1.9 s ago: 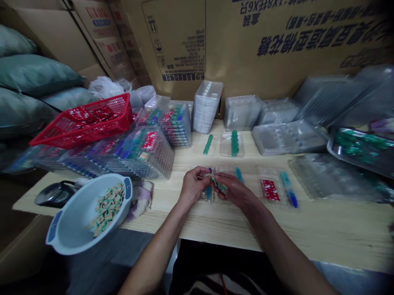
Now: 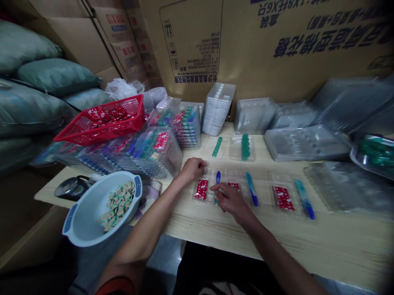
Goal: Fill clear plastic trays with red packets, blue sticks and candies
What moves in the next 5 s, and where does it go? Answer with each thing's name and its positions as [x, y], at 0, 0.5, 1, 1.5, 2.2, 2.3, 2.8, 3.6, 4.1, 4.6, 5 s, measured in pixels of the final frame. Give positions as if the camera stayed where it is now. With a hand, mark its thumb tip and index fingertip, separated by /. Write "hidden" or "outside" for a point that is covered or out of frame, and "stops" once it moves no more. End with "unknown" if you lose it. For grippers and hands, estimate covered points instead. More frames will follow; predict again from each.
handful of green and beige candies: [217, 197] [217, 196] [226, 191] [230, 186] [231, 190] [230, 190] [232, 188] hidden hidden hidden [251, 189]
small green and beige candy: [207, 178] [203, 170] hidden hidden hidden hidden hidden hidden hidden hidden hidden
left hand: [203, 170]/[206, 168] [201, 167]/[204, 168] [205, 170]/[209, 171] [220, 179]/[221, 178] [218, 178]/[223, 173] [221, 177]/[225, 175] [226, 182]/[232, 180] [229, 175]/[227, 168] [227, 167]/[229, 163] [227, 168]/[232, 169] [230, 171]/[232, 170]
right hand: [214, 192]/[209, 192] [215, 195]/[211, 194] [226, 180]/[219, 180] [235, 175]/[226, 172] [224, 181]/[226, 181] [224, 181]/[226, 181] [237, 171]/[227, 170] [230, 178]/[229, 179] [234, 188]/[234, 194] [234, 190]/[233, 195] [251, 176]/[243, 177]

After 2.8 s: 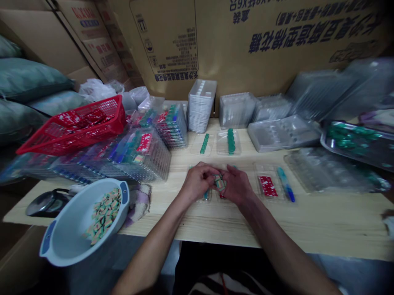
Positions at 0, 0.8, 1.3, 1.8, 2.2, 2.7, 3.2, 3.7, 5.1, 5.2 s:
handful of green and beige candies: [220, 184] hidden hidden hidden [238, 183] [239, 171] [238, 171] [234, 173] hidden hidden
left hand: [213, 178]/[219, 175] [215, 171]/[214, 165] [214, 164]/[216, 160] [215, 165]/[220, 165] [218, 168]/[220, 166] [237, 175]/[245, 169] [238, 170]/[236, 162] [230, 173]/[239, 171] [226, 166]/[224, 162] [230, 166]/[227, 163]
right hand: [224, 167]/[214, 167] [217, 174]/[217, 175] [222, 184]/[223, 189] [222, 185]/[222, 190] [236, 170]/[229, 172] [250, 163]/[237, 156] [252, 164]/[240, 158] [243, 164]/[236, 161] [235, 165]/[237, 168] [232, 167]/[233, 170]

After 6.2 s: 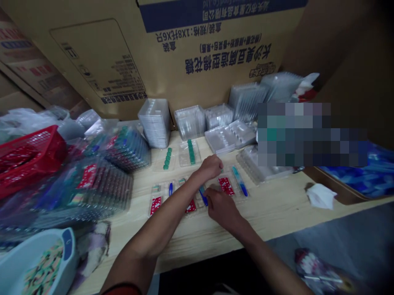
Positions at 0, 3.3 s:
white tissue: [321, 196] [312, 182]
left hand: [217, 170]/[224, 170] [146, 246]/[141, 244]
right hand: [212, 202]/[204, 197] [298, 197]/[291, 187]

